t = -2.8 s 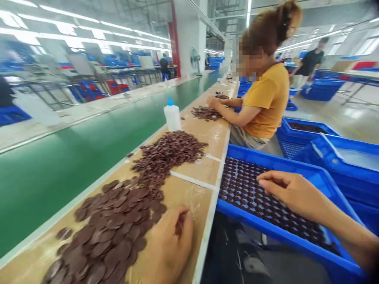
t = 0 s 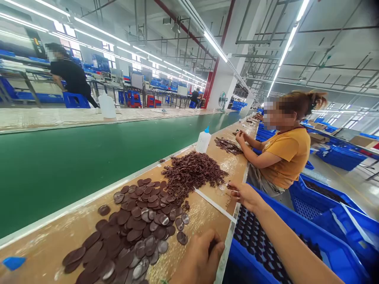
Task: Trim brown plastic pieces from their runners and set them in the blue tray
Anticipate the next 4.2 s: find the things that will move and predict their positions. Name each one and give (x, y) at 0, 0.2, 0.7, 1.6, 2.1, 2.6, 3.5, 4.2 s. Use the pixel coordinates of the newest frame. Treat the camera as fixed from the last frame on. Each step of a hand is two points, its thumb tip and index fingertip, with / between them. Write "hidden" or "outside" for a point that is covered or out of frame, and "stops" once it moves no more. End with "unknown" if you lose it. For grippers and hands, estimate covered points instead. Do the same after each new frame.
small brown plastic figure: (230, 187) (224, 186) (226, 184) (235, 242) (221, 237) (212, 229) stops
brown oval plastic base: hidden hidden hidden (215, 230) (208, 228) (202, 230) (208, 229) (208, 229)
left hand: (222, 243)/(221, 251) (221, 243)/(221, 250) (222, 242)/(222, 250) (222, 232)/(222, 228) (216, 233)/(213, 228) (207, 234)/(210, 227) (210, 238)/(211, 224) (211, 237)/(212, 227)
right hand: (229, 181)/(230, 184) (224, 183)/(225, 185) (225, 181)/(225, 183) (241, 240)/(231, 243) (223, 237)/(218, 243) (215, 233)/(212, 239) (215, 232)/(212, 235) (214, 232)/(210, 233)

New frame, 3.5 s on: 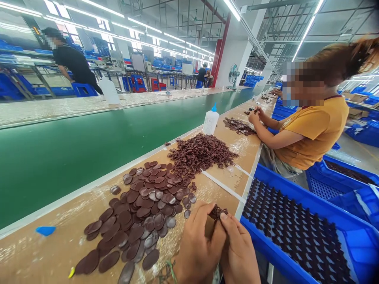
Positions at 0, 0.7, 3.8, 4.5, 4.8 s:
small brown plastic figure: (220, 212) (220, 212) outside hidden hidden
right hand: (220, 215)/(218, 217) (220, 215)/(216, 215) (344, 281)/outside unknown

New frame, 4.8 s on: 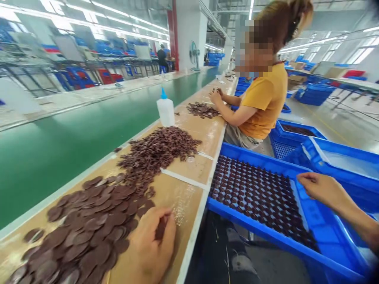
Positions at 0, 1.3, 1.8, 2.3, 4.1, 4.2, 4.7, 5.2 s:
small brown plastic figure: hidden hidden hidden (202, 160) (197, 184) (199, 204) (193, 225) (185, 219)

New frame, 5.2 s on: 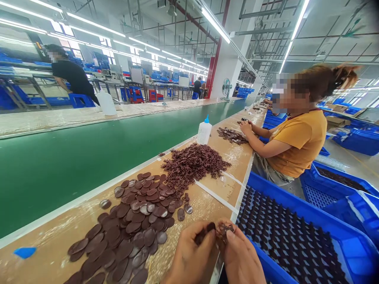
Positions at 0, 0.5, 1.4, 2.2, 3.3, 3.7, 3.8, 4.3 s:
small brown plastic figure: (224, 230) (212, 229) (214, 228) (214, 232) (215, 231) (217, 232) (217, 233) (218, 229)
brown oval plastic base: (210, 228) (204, 226) (208, 230) (208, 236) (209, 235) (210, 235) (210, 235) (211, 232)
left hand: (217, 231)/(217, 242) (211, 228)/(212, 228) (210, 237)/(213, 228) (212, 245)/(216, 230) (211, 246)/(215, 230) (213, 247)/(216, 229) (213, 246)/(216, 228) (214, 244)/(216, 228)
right hand: (228, 232)/(224, 224) (214, 230)/(209, 224) (214, 231)/(210, 225) (215, 231)/(209, 227) (215, 233)/(209, 229) (217, 232)/(211, 229) (218, 232)/(212, 229) (221, 232)/(214, 228)

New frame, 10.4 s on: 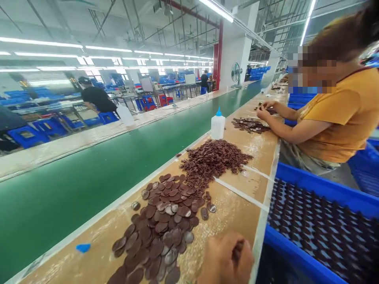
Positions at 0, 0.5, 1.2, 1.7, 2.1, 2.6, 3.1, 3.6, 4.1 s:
small brown plastic figure: hidden hidden hidden (233, 216) (238, 229) (237, 224) (254, 174) (248, 173) (245, 172)
brown oval plastic base: hidden hidden hidden (217, 229) (220, 232) (218, 225) (225, 232) hidden hidden
left hand: (240, 242)/(244, 246) (211, 214)/(212, 209) (213, 222)/(222, 219) (227, 223)/(229, 214) (231, 224)/(234, 234) (231, 218)/(233, 233) (236, 222)/(233, 242) (239, 225)/(231, 245) (239, 225)/(230, 245)

